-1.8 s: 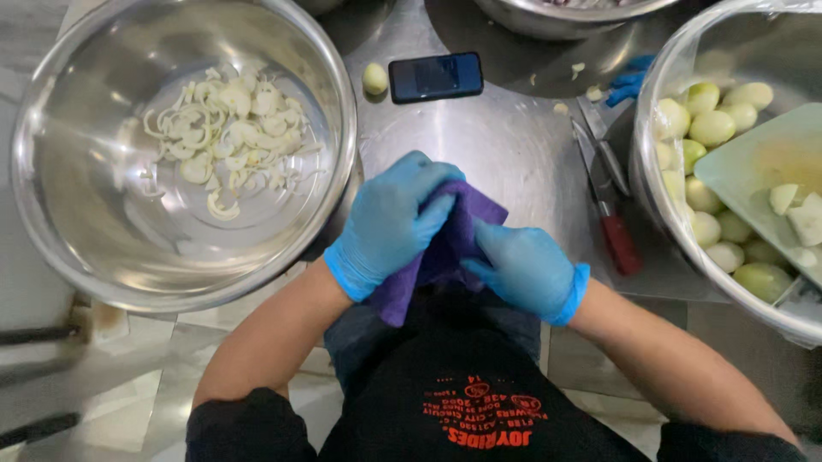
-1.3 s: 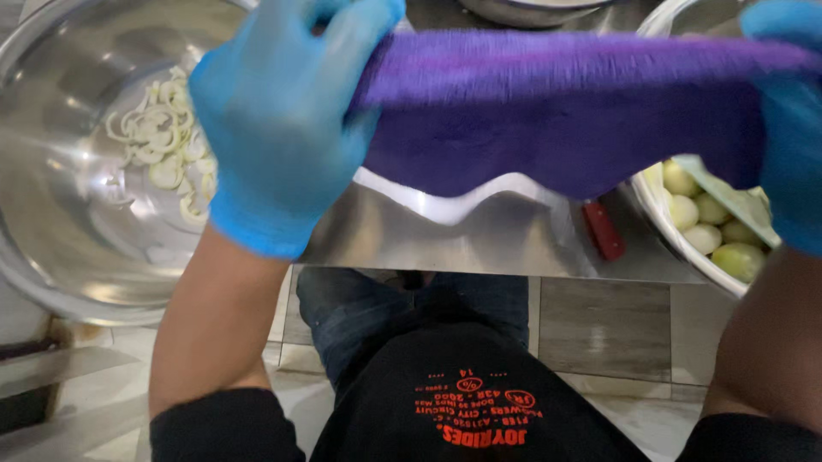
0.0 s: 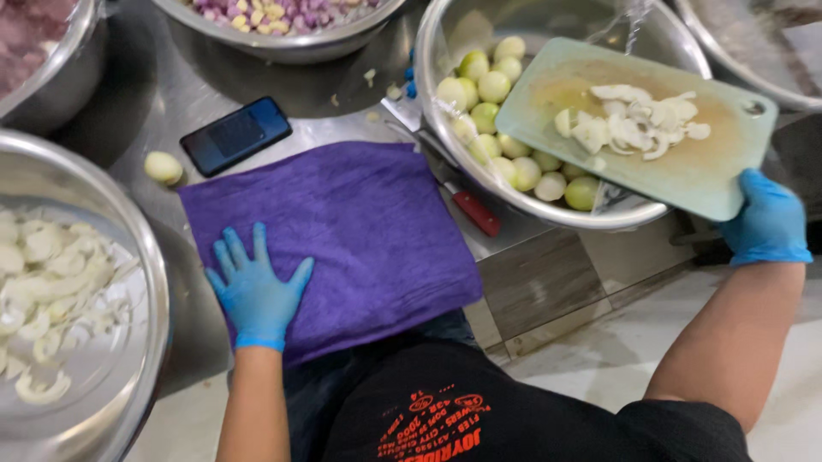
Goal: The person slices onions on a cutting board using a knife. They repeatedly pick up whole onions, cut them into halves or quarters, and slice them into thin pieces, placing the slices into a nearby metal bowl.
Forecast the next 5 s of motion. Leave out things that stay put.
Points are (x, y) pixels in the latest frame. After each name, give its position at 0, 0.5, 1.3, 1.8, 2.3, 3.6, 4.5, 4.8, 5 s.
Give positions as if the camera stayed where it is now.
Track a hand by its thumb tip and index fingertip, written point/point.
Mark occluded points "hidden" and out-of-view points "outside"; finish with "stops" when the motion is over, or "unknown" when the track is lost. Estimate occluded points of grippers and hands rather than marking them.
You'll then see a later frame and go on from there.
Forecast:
pale green cutting board: (636, 126) (623, 132) (601, 141) (622, 149) (462, 197) (336, 214) (333, 220) stops
pile of onion slices: (645, 122) (636, 127) (619, 136) (653, 134) (523, 198) (354, 213) (336, 221) stops
small onion wedge: (564, 122) (545, 124) (513, 128) (545, 130) (405, 356) hidden (263, 275) stops
left hand: (314, 260)/(255, 220) (312, 258)/(257, 222) (461, 290)/(447, 225) (450, 233)/(455, 217) (280, 255)/(289, 248) (302, 296)/(296, 281) (263, 277)/(258, 262) stops

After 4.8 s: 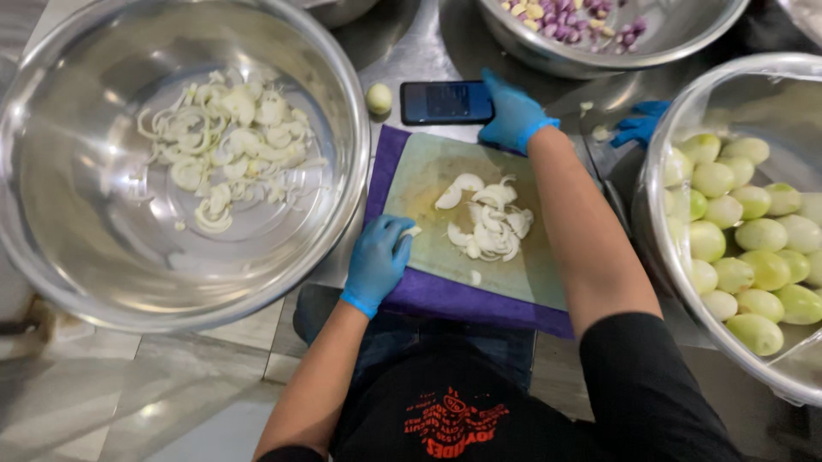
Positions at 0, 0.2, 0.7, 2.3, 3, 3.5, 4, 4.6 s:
black smartphone: (448, 103) (447, 104) (495, 90) hidden hidden hidden hidden hidden
red-handled knife: (610, 248) (610, 248) (610, 248) (610, 248) (610, 248) (610, 248) (607, 250) (534, 283)
small onion wedge: (411, 232) (411, 231) (410, 232) (409, 235) (406, 225) (389, 234) (443, 216) (400, 235)
left hand: (415, 231)/(416, 217) (413, 230)/(415, 218) (408, 235)/(410, 221) (421, 245)/(400, 199) (398, 231)/(398, 215) (394, 234)/(388, 233) (455, 217)/(441, 207) (395, 245)/(395, 238)
right hand: (463, 136)/(470, 42) (465, 134)/(451, 56) (539, 112)/(539, 64) unknown

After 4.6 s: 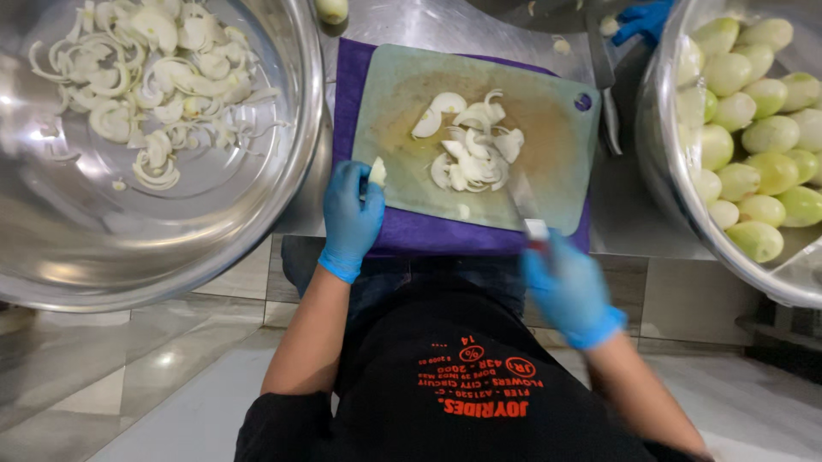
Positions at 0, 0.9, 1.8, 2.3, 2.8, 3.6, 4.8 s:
red-handled knife: (528, 212) (506, 206) (455, 196) (445, 183) (440, 164) (513, 179) (571, 175)
pile of onion slices: (471, 144) (499, 131) stops
small onion wedge: (376, 172) (435, 167) (434, 174) (437, 156) stops
left hand: (373, 185)/(372, 177) (436, 178)/(425, 172) (432, 172)/(421, 169) (433, 170)/(426, 170) (431, 147)/(423, 152) (409, 168)/(401, 170) (425, 216)/(391, 130)
right hand: (530, 250)/(539, 239) (525, 240)/(534, 236) (475, 242)/(489, 242) (475, 228)/(480, 223) (467, 202)/(480, 202) (535, 223)/(545, 213) (561, 204)/(571, 191)

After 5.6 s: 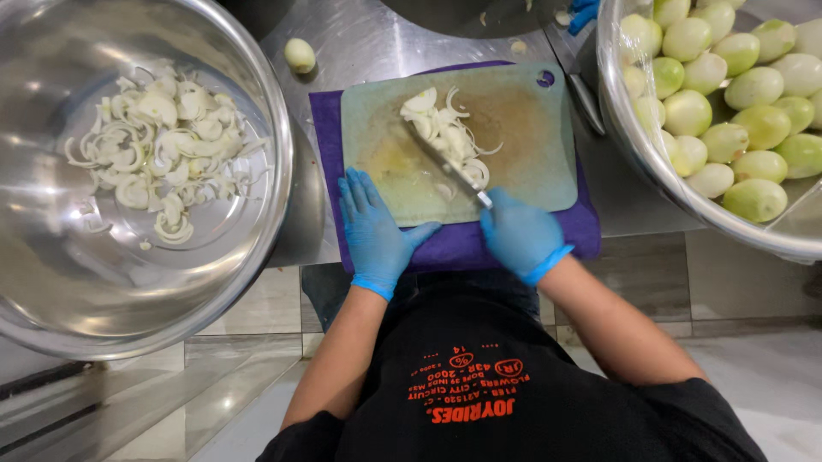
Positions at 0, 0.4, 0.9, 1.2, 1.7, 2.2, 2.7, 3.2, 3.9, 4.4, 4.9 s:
red-handled knife: (462, 177) (477, 177) (444, 151) (442, 142) (450, 140) (482, 166) (490, 158) (486, 182) (432, 197) (420, 195) (412, 188)
pile of onion slices: (446, 132) (470, 117) (470, 117) (470, 117) (470, 117) (470, 117) (455, 132) stops
pale peeled onion: hidden hidden hidden hidden hidden outside (335, 79) (382, 187) (409, 195) stops
left hand: (438, 225)/(357, 174) (518, 183)/(490, 110) (681, 175)/(701, 125) (635, 184)/(700, 129) (653, 198)/(677, 160) (498, 23)/(472, 4) (361, 79)/(310, 45) (393, 201)/(368, 160) (413, 211)/(402, 190) (409, 209)/(397, 188) (413, 206)/(388, 179)
right hand: (482, 212)/(489, 205) (499, 203)/(500, 194) (503, 206)/(493, 189) (504, 204)/(495, 190) (503, 204)/(502, 181) (509, 202)/(519, 201) (512, 199)/(522, 197) (508, 217)/(522, 213) (460, 241)/(469, 230) (452, 236)/(463, 229) (441, 226)/(451, 220)

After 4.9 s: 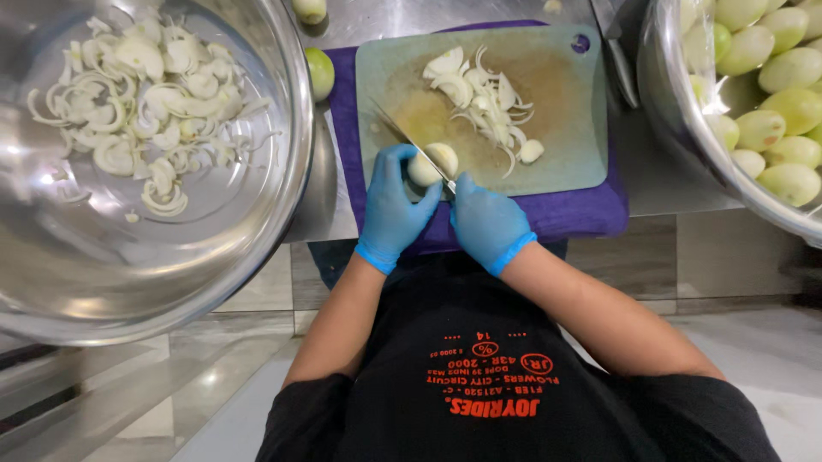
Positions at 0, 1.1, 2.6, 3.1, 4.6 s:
red-handled knife: (428, 159) (487, 168) (478, 190) (479, 170) (466, 165)
pale peeled onion: (433, 164) (424, 164) (464, 172) stops
left hand: (434, 179)/(409, 148) (429, 161)/(415, 141) (468, 189)/(464, 165) (468, 188)/(461, 167) (467, 190)/(454, 176)
right hand: (458, 201)/(468, 195) (508, 220)/(518, 211) (503, 230)/(508, 228) (500, 221)/(510, 219) (495, 211)/(504, 208)

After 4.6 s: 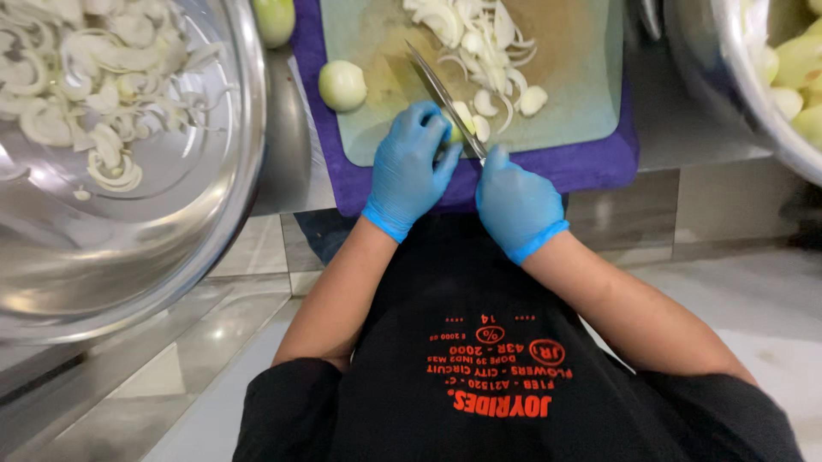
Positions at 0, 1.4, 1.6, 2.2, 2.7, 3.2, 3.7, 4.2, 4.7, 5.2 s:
red-handled knife: (457, 118) (471, 121) (476, 150) (478, 153) (467, 138) (478, 119) (510, 94) (467, 138) (462, 129) (485, 139)
left hand: (459, 148)/(443, 133) (458, 148)/(446, 132) (456, 149)/(447, 127) (456, 149)/(449, 127) (453, 150)/(445, 133) (463, 139)/(459, 103) (441, 131)/(453, 103) (452, 144)/(442, 128) stops
right hand: (491, 170)/(501, 166) (493, 174)/(511, 168) (498, 203)/(518, 194) (499, 202)/(520, 193) (491, 199)/(509, 196) (497, 173)/(515, 161) (535, 149)/(550, 139) (489, 197)/(503, 186) (482, 179)/(502, 177) (507, 185)/(530, 181)

